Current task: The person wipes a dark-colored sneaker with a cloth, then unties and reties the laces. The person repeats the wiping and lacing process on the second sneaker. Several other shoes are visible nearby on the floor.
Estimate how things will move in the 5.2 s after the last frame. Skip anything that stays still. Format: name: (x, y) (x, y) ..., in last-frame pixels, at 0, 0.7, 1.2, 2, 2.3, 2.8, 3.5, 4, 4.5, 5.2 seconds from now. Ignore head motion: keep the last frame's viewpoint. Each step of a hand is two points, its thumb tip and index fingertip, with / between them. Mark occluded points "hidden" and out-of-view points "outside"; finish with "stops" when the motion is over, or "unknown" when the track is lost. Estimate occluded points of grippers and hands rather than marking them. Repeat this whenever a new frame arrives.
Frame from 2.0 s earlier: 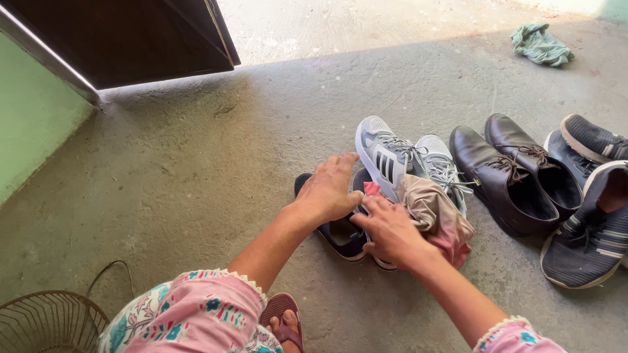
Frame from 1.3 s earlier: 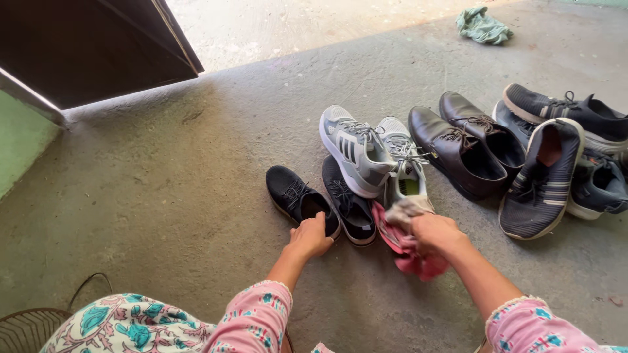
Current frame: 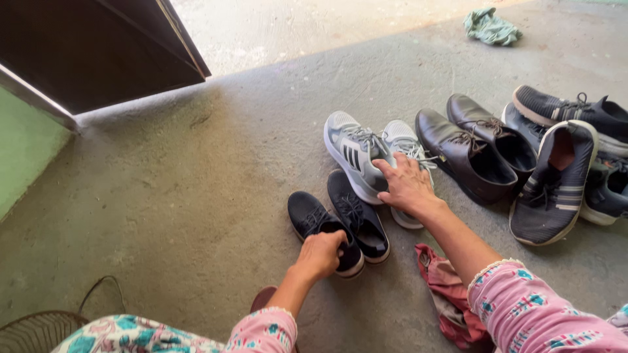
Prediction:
black lace-up sneaker with tan sole: (322, 231) (320, 238) (318, 244) (323, 247) (323, 247) (327, 238) (320, 238) (324, 226) (325, 231) (347, 230)
black lace-up sneaker with tan sole: (357, 215) (357, 215) (357, 215) (357, 215) (357, 215) (357, 215) (364, 232) (370, 228) (379, 223) (392, 220)
grey and white striped running shoe: (357, 156) (365, 164) (368, 175) (519, 95) (478, 124) stops
grey and white striped running shoe: (407, 169) (413, 182) (415, 196) (585, 137) (574, 151) (565, 177) stops
left hand: (337, 250)/(343, 241) (332, 267)/(340, 259) (336, 237)/(336, 230) (397, 205)/(402, 160) (385, 214)/(384, 169) (343, 240)/(343, 208) (316, 257)/(327, 235) (323, 242)/(332, 226) (315, 255)/(308, 223) (335, 250)/(346, 233)
right hand: (380, 198)/(377, 164) (405, 217)/(398, 180) (403, 227)/(399, 199) (558, 157)/(562, 135) (514, 213)/(516, 182) (411, 210)/(412, 188) (396, 260)/(392, 259) (359, 262)/(356, 249) (391, 250)/(365, 228) (358, 231)/(352, 219)

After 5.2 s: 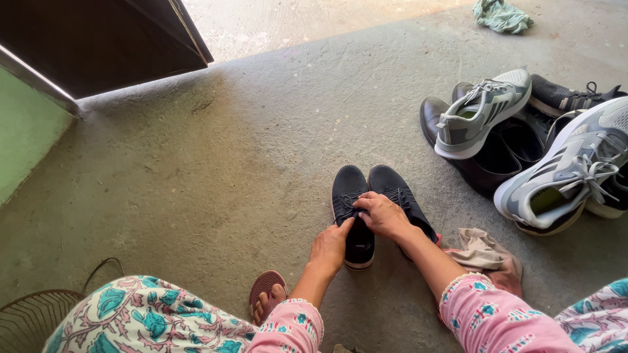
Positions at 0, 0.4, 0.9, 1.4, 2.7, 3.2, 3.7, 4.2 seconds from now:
left hand: (340, 236)/(351, 219) (334, 244)/(346, 223) (347, 224)/(354, 216) (352, 217)/(348, 203) (313, 168)/(301, 149) (348, 206)/(349, 202) (350, 203)/(351, 203) (351, 195)/(346, 202)
right hand: (363, 217)/(357, 206) (365, 214)/(364, 211) (403, 191)/(402, 193) (436, 197)/(436, 191) (368, 218)/(361, 207) (364, 202)/(369, 193) (397, 198)/(400, 187) (367, 237)/(365, 223)

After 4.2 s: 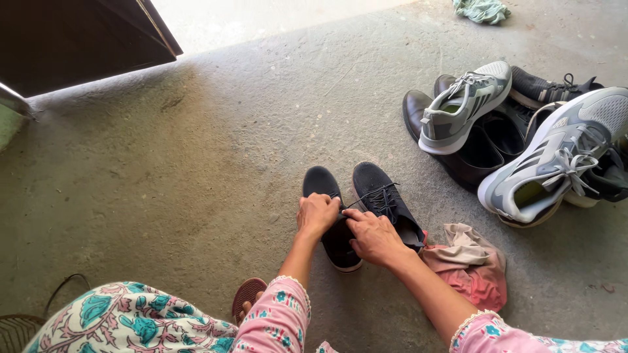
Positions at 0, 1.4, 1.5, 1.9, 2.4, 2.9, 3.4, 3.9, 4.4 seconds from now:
black lace-up sneaker with tan sole: (331, 217) (336, 225) (334, 225) (334, 226) (336, 216) (325, 173) (337, 215) (379, 194) (389, 198)
pink and beige cloth: (467, 267) (467, 267) (467, 267) (467, 267) (467, 267) (467, 267) (464, 285) (427, 206) (439, 183)
left hand: (337, 199)/(332, 207) (336, 234)/(337, 213) (335, 226)/(334, 216) (332, 217)/(330, 216) (315, 204)/(299, 204) (344, 192)/(295, 164) (335, 212)/(309, 204) (380, 216)/(362, 161) (387, 222)/(373, 166)
right hand: (355, 243)/(352, 229) (357, 254)/(354, 250) (351, 266)/(351, 261) (353, 262)/(366, 264) (357, 244)/(347, 233) (421, 197)/(419, 185) (444, 249)/(449, 239) (383, 184)/(397, 165) (425, 146)/(428, 138)

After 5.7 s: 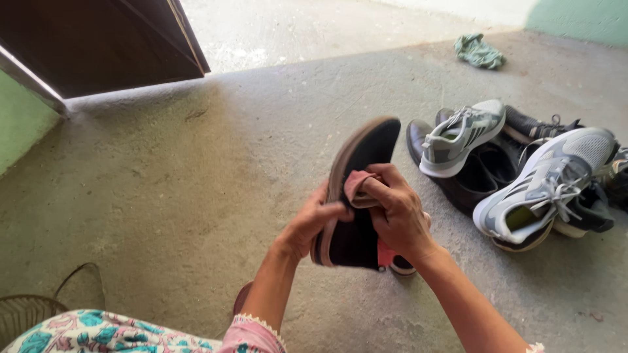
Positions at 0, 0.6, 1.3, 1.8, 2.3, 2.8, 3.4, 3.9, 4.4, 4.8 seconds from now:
black lace-up sneaker with tan sole: (355, 194) (369, 185) (356, 178) (358, 183) (360, 191) (383, 172) (359, 176) (359, 168) (368, 194) (356, 190)
pink and beige cloth: (371, 204) (393, 186) (375, 186) (391, 208) (375, 232) (361, 254) (367, 248) (395, 198) (402, 194) (375, 222)
left hand: (348, 206)/(351, 175) (352, 171)/(369, 165) (375, 202)/(336, 150) (383, 212)/(345, 157) (329, 169)/(360, 179) (368, 197)/(366, 203) (358, 178)/(357, 179) (331, 169)/(359, 161) (361, 186)/(384, 185) (347, 178)/(369, 178)
right hand: (373, 199)/(359, 179) (382, 177)/(386, 162) (367, 179)/(376, 159) (418, 153)/(420, 145) (382, 187)/(365, 195) (382, 180)/(388, 173) (365, 188)/(368, 184) (405, 169)/(409, 150) (397, 171)/(398, 154) (374, 199)/(361, 183)

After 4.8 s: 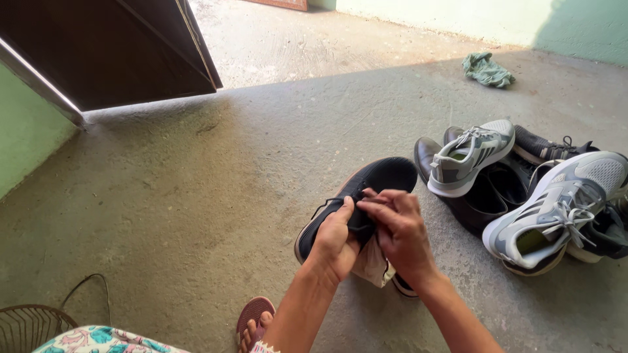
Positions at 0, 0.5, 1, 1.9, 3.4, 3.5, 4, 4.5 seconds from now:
black lace-up sneaker with tan sole: (355, 208) (351, 199) (347, 165) (311, 209) (345, 200) (340, 198) (370, 163) (372, 172)
pink and beige cloth: (374, 245) (361, 246) (382, 217) (334, 242) (366, 244) (365, 243) (405, 190) (383, 239)
left hand: (346, 196)/(368, 196) (339, 185)/(352, 186) (342, 136)/(366, 139) (296, 192)/(322, 189) (324, 186)/(356, 179) (320, 182)/(352, 175) (341, 152)/(372, 149) (346, 159)/(371, 156)
right hand: (373, 218)/(360, 203) (352, 217)/(347, 199) (373, 158)/(372, 145) (332, 194)/(327, 190) (374, 176)/(379, 164) (368, 181)/(368, 165) (417, 137)/(411, 132) (391, 167)/(384, 163)

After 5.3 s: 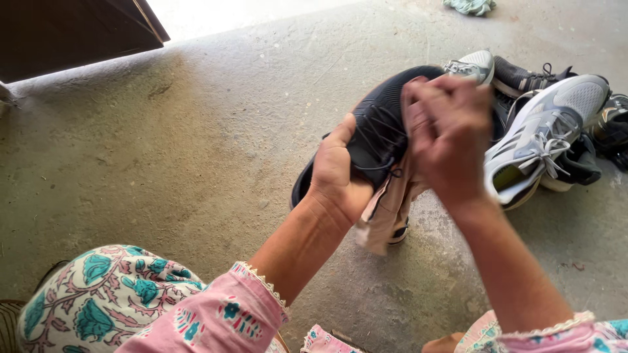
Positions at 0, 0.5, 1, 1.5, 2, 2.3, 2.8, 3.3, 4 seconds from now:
black lace-up sneaker with tan sole: (373, 135) (359, 130) (360, 134) (378, 145) (418, 148) (431, 154) (468, 163) (412, 173) (402, 175)
pink and beige cloth: (392, 194) (366, 201) (360, 195) (406, 199) (448, 207) (455, 226) (479, 235) (427, 229) (418, 229)
left hand: (349, 117)/(384, 108) (340, 118)/(362, 116) (339, 116)/(358, 113) (368, 118)/(395, 110) (386, 125)/(426, 123) (413, 135)/(436, 132) (448, 145)/(479, 138) (396, 159)/(416, 158) (396, 158)/(409, 158)
right hand: (413, 99)/(416, 85) (379, 119)/(368, 111) (364, 155)/(351, 143) (414, 111)/(409, 98) (457, 120)/(458, 111) (462, 139)/(460, 129) (527, 140)/(527, 129) (434, 165)/(432, 156) (420, 156)/(416, 149)

